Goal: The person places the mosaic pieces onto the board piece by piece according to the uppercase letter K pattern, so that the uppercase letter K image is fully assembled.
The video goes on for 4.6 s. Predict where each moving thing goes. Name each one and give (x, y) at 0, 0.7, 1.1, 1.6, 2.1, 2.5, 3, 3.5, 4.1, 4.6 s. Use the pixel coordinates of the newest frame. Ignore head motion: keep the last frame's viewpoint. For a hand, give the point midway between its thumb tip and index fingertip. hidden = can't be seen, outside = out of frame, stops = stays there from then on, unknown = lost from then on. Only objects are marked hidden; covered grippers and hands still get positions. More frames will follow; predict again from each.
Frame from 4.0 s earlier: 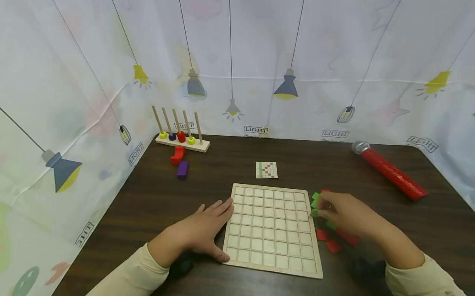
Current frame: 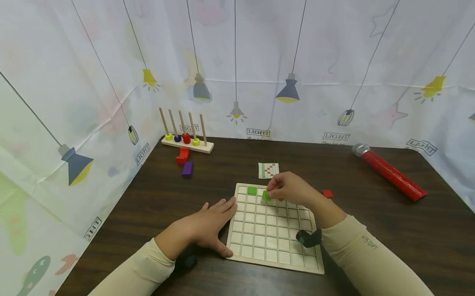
green square tile: (266, 196) (251, 198) stops
green square tile: (318, 196) (318, 196) (318, 196) (318, 196) (318, 196) (318, 196) (318, 197) (317, 196) (294, 190) (254, 203)
right hand: (276, 193) (260, 194) (259, 195) (272, 193) (299, 191) (323, 194) (322, 198) (322, 193) (300, 188) (264, 199)

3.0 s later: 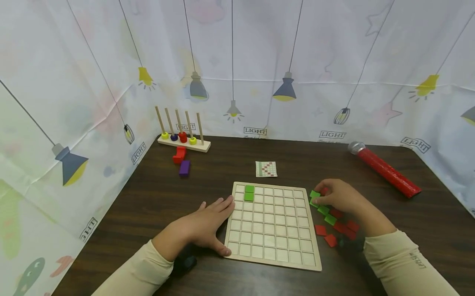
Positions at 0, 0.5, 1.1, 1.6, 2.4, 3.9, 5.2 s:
green square tile: (315, 195) (314, 194) (291, 188) (251, 202) (248, 206) stops
green square tile: (315, 203) (315, 203) (315, 203) (315, 203) (315, 203) (314, 203) (281, 197)
right hand: (319, 196) (319, 191) (297, 186) (262, 198) (255, 201) (317, 200) (289, 195)

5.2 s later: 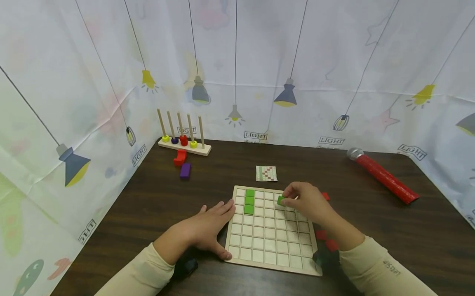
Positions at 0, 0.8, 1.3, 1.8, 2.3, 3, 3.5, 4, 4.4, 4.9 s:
green square tile: (281, 201) (248, 219) stops
green square tile: (324, 216) (324, 216) (324, 216) (324, 216) (324, 216) (324, 216) (323, 213) (303, 211) (273, 216) (250, 229)
right hand: (290, 199) (256, 215) (257, 214) (281, 208) (319, 203) (331, 215) (330, 212) (310, 209) (282, 214) (259, 223)

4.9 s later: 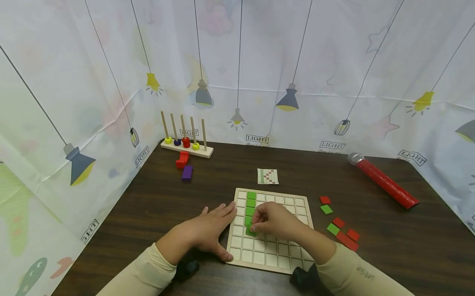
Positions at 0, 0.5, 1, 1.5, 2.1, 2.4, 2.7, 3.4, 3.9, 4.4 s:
green square tile: (327, 210) (327, 210) (327, 210) (327, 210) hidden hidden hidden (325, 212) (308, 212) (265, 231)
right hand: (260, 224) (257, 226) (263, 223) (292, 214) (317, 204) (323, 203) (328, 203) (331, 209) (312, 206) (273, 224)

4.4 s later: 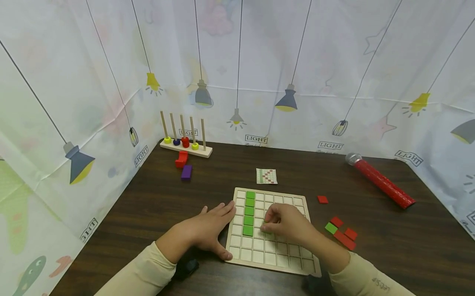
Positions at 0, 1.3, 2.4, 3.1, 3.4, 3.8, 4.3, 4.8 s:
green square tile: (264, 230) (247, 241) stops
green square tile: (331, 229) (331, 229) hidden (324, 228) (324, 228) (294, 228) (254, 245) (247, 254)
right hand: (272, 223) (260, 232) (330, 222) (328, 226) (326, 222) (301, 223) (262, 240) (253, 248)

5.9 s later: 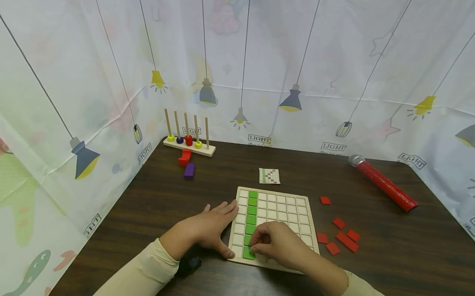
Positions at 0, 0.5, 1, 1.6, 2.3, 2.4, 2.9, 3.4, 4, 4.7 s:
red square tile: (325, 201) (325, 201) (325, 201) (325, 201) (323, 198) (319, 198) (294, 197) (291, 199) stops
right hand: (259, 245) (284, 232) (321, 206) (330, 197) (329, 197) (326, 195) (303, 194) (298, 196) (304, 200) (322, 227)

